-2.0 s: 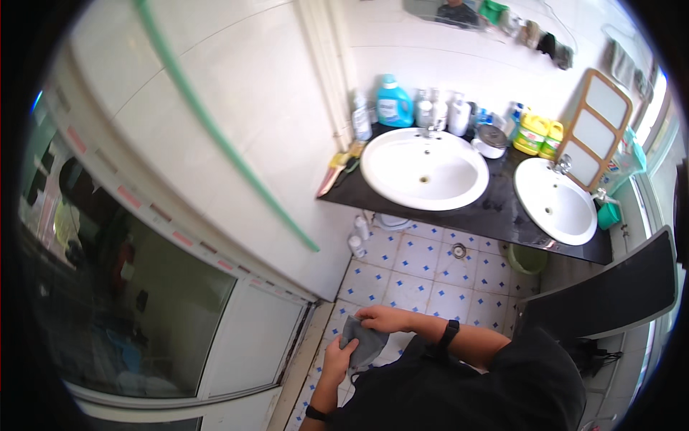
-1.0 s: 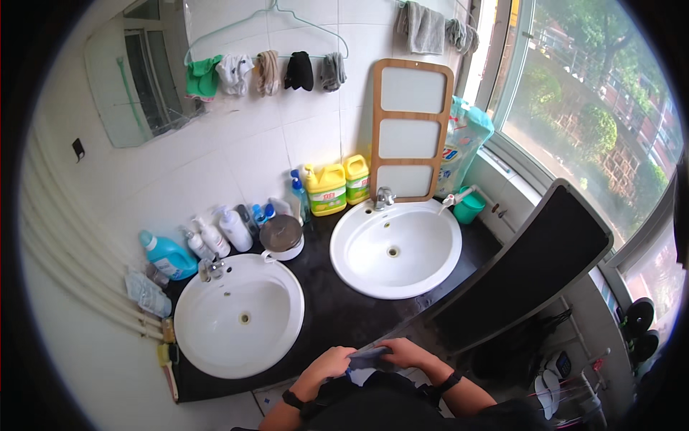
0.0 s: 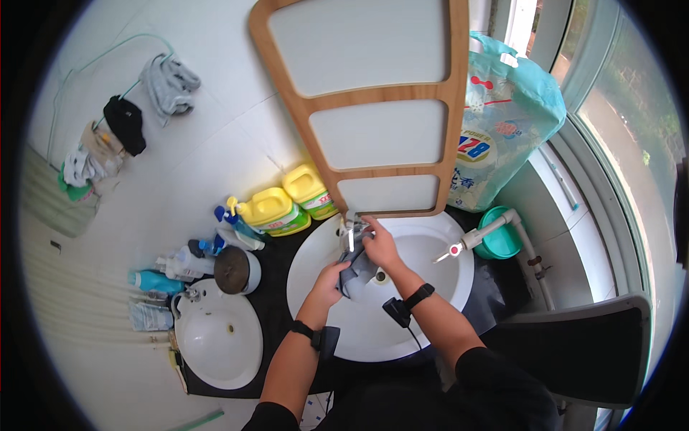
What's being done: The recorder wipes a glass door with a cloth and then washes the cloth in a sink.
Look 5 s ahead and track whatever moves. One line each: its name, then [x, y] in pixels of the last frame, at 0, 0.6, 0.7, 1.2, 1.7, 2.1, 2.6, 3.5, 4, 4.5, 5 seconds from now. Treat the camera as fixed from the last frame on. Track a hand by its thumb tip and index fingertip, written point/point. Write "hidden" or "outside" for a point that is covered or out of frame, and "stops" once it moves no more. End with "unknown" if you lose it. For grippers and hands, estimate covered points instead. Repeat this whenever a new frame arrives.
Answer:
gray cloth: [356, 269] [357, 274] [353, 280] hidden hidden hidden [360, 272] [357, 285] [357, 288] [357, 290] [352, 284]
left hand: [349, 261]/[352, 260] [349, 263]/[355, 261] [349, 266]/[356, 263] [336, 276]/[354, 273] [344, 274]/[355, 271] [349, 274]/[362, 274] [361, 275]/[370, 274] [343, 276]/[362, 278] [349, 273]/[363, 272] [349, 270]/[361, 272] [350, 270]/[358, 280]
right hand: [368, 239]/[363, 219] [368, 266]/[363, 246] [360, 270]/[357, 259] [353, 267]/[353, 262] [344, 274]/[345, 276] [350, 275]/[350, 270] [362, 270]/[362, 265] [349, 282]/[353, 280] [352, 277]/[355, 273] [349, 285]/[355, 276] [340, 270]/[345, 276]

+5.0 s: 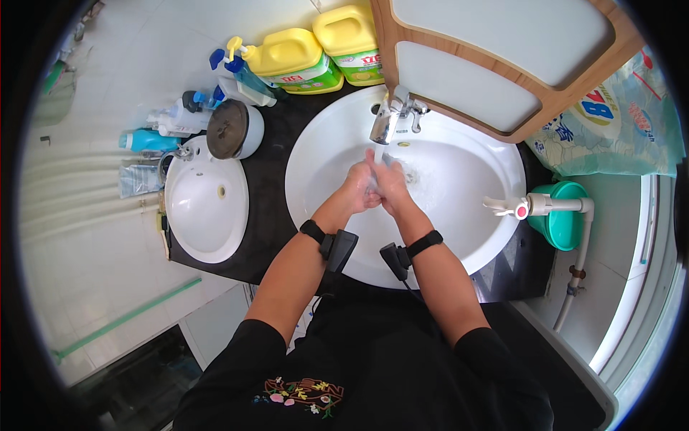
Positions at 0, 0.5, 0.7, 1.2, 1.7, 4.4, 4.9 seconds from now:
gray cloth: [376, 178] [385, 177] [371, 190] [371, 204] hidden outside outside
left hand: [379, 160]/[384, 177] [381, 161]/[388, 172] [375, 176]/[380, 179] [377, 178]/[382, 192] [412, 187]/[407, 174] unknown
right hand: [367, 157]/[370, 164] [410, 149]/[416, 145] [418, 134]/[423, 106] [413, 149]/[425, 135] [423, 187]/[403, 176] outside/[168, 430] outside/[155, 420]

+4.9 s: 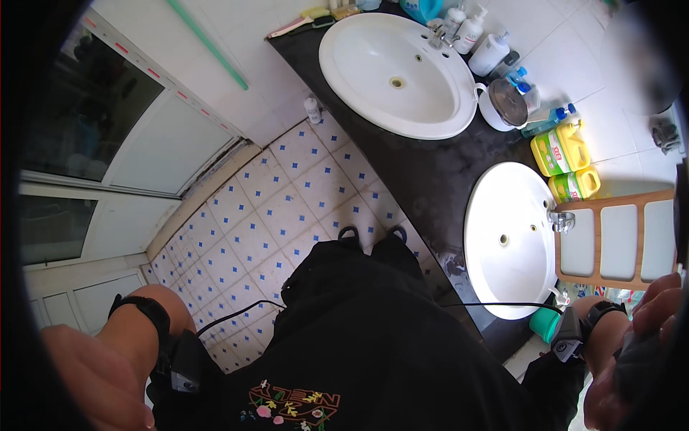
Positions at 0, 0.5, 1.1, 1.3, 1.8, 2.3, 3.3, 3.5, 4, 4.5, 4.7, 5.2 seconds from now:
gray cloth: hidden [537, 273] [505, 251] [492, 223] [496, 175] [504, 160] [522, 150] [541, 140] [555, 141] [556, 140] [556, 139] [516, 182]
right hand: [594, 360]/[637, 262] [521, 234]/[522, 232] [516, 242]/[508, 250] [508, 213]/[501, 211] [530, 179]/[525, 173] [533, 182]/[532, 174] [562, 164]/[557, 160] [577, 166]/[582, 152] [572, 149]/[577, 125] [571, 151]/[575, 125] [568, 148]/[573, 126] [524, 187]/[518, 189]

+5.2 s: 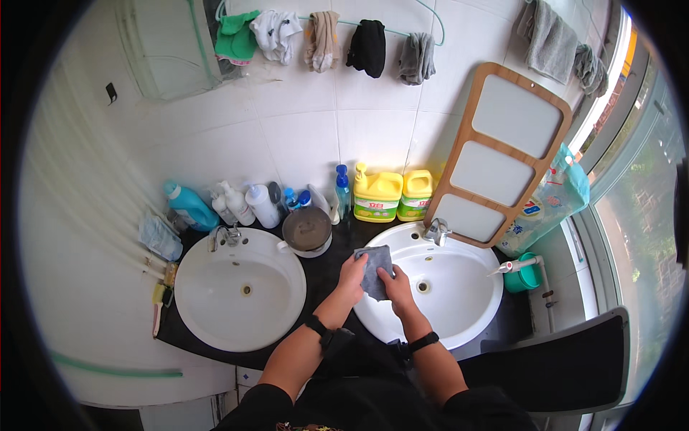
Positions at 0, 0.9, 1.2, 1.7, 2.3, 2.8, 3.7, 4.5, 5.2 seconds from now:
gray cloth: [375, 270] [409, 318] [451, 303] [464, 311] [442, 316] [449, 320] [483, 334] [444, 310] [427, 300]
left hand: [368, 254]/[372, 248] [404, 302]/[420, 298] [451, 304]/[455, 292] [466, 324]/[489, 323] [446, 301]/[449, 289] [449, 305]/[458, 300] [486, 321]/[498, 320] [416, 296]/[429, 287] [433, 291]/[434, 286]
right hand: [382, 268]/[384, 267] [415, 302]/[419, 289] [461, 286]/[461, 277] [448, 308]/[448, 303] [461, 294]/[447, 298] [471, 301]/[460, 305] [494, 317]/[492, 322] [456, 317]/[455, 300] [425, 315]/[431, 306]

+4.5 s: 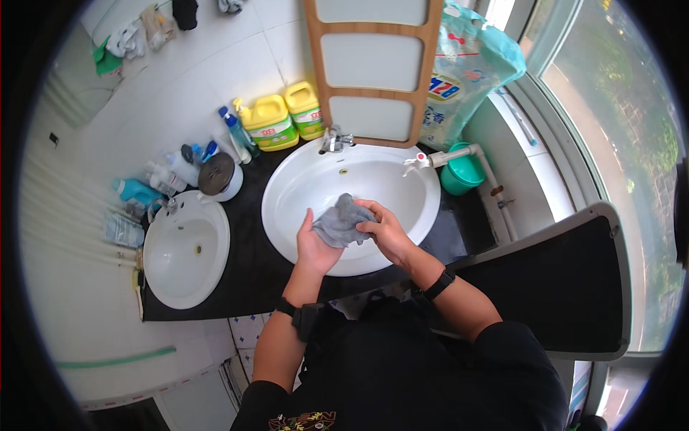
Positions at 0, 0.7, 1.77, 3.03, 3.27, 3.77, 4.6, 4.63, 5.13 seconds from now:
gray cloth: [343, 222] [321, 214] hidden hidden hidden [334, 200] [327, 205] [326, 200] [343, 179]
left hand: [307, 212]/[324, 200] [322, 202]/[329, 198] [327, 181]/[328, 177] [352, 194]/[349, 196] [362, 188]/[355, 194] [326, 198]/[334, 196] [322, 195]/[332, 191] [323, 194]/[332, 190] [324, 180]/[336, 177]
right hand: [357, 228]/[352, 208] [321, 231]/[328, 220] [354, 181]/[339, 172] [359, 185]/[350, 186] [366, 177]/[351, 182] [346, 186]/[342, 191] [326, 195]/[322, 191] [328, 191]/[326, 188] [358, 151]/[355, 143]

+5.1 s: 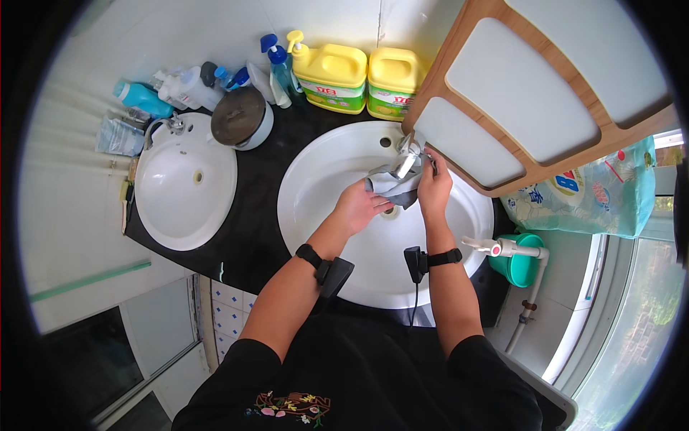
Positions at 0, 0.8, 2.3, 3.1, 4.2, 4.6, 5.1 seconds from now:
gray cloth: [394, 186] [385, 189] [359, 216] [375, 207] [367, 217] [377, 210] [367, 198]
left hand: [372, 177]/[386, 177] [351, 182]/[362, 167] [370, 188]/[377, 199] [376, 205]/[383, 206] [358, 202]/[371, 204] [355, 184]/[369, 185] [365, 189]/[380, 194]
right hand: [429, 163]/[430, 150] [426, 193]/[424, 180] [370, 196]/[359, 195] [387, 189]/[373, 192] [376, 223]/[378, 198] [397, 230]/[403, 213] [373, 195]/[384, 190]

